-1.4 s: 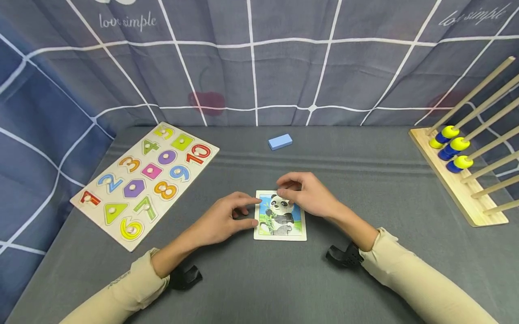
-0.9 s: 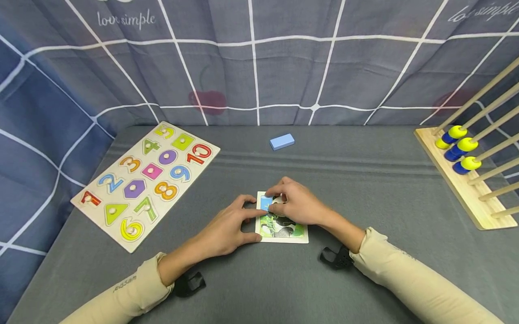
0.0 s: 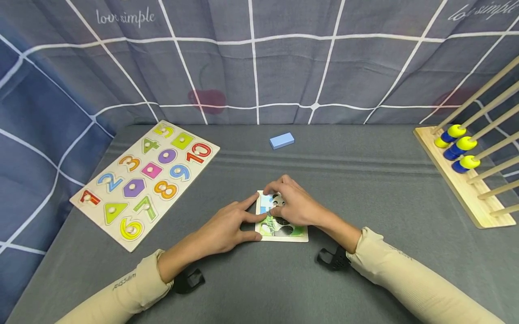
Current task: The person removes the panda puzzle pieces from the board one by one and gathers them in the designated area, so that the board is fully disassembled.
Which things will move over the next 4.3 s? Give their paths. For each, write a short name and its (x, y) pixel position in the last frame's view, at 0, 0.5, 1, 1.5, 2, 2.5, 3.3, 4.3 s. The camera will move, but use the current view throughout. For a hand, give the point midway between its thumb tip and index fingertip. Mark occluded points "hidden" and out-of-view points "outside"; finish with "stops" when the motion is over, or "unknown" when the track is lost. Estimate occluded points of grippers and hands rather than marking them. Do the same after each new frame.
blue sky corner puzzle piece: (267, 202) (266, 201) (266, 200) (265, 201) (265, 200) (272, 201) (322, 197) (321, 198)
right hand: (266, 205) (265, 203) (264, 203) (264, 204) (265, 203) (273, 203) (324, 199) (323, 198)

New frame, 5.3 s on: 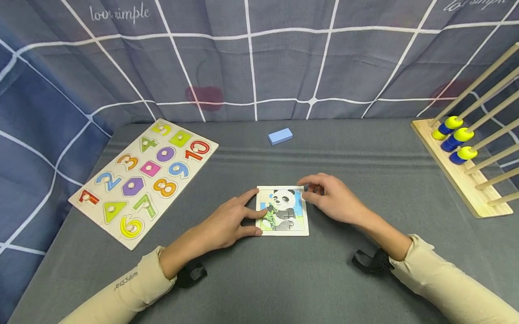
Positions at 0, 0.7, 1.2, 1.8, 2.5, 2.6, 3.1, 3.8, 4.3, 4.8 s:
panda face puzzle piece: (281, 195) (277, 195) (278, 197) (279, 197) (279, 195) (279, 195) (280, 196) (284, 194) (288, 194) (312, 196)
right hand: (299, 192) (270, 198) (271, 201) (272, 201) (279, 196) (279, 196) (278, 196) (283, 196) (286, 196) (310, 196)

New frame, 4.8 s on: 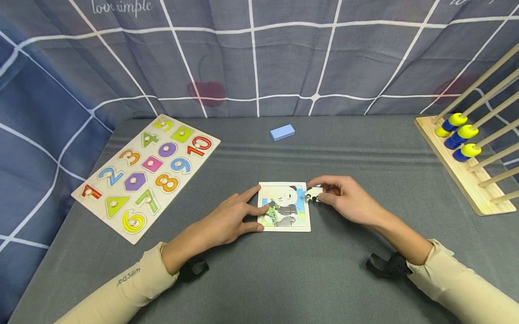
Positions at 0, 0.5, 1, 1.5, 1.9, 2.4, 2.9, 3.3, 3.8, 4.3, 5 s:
panda face puzzle piece: (314, 193) (341, 191) (343, 188) stops
right hand: (312, 192) (340, 190) (342, 190) (341, 188) (341, 189) (331, 188) (294, 195) (291, 200) (291, 200) (292, 194) (294, 193)

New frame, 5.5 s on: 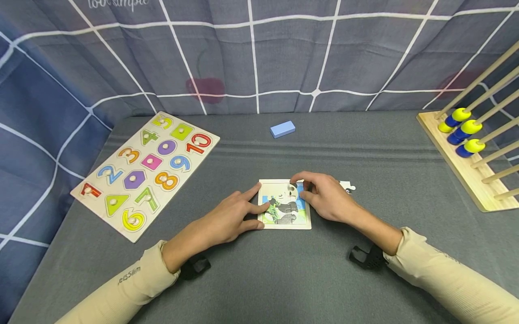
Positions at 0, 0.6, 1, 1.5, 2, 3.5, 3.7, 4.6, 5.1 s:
panda ear and sky corner puzzle piece: (296, 189) (302, 188) (323, 190) (353, 191) (368, 190) stops
right hand: (295, 190) (302, 187) (323, 191) (353, 190) (370, 187) (365, 186) (365, 185) (298, 202) (275, 204)

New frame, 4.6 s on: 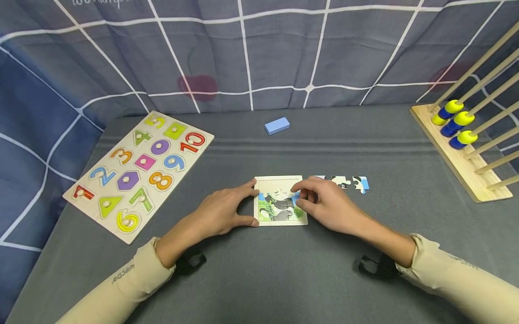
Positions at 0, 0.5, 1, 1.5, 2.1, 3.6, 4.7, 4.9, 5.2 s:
right hand: (294, 199) (270, 201) (268, 205) (269, 201) (268, 200) stops

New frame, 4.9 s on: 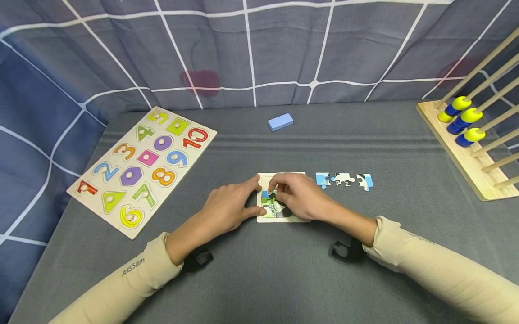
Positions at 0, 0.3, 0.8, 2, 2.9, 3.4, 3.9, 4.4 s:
bamboo and sky edge puzzle piece: (269, 196) (270, 194) (288, 195) (326, 200) (326, 200) hidden hidden hidden
right hand: (272, 195) (273, 193) (293, 196) (330, 198) (333, 196) (303, 196) (282, 196) (280, 199)

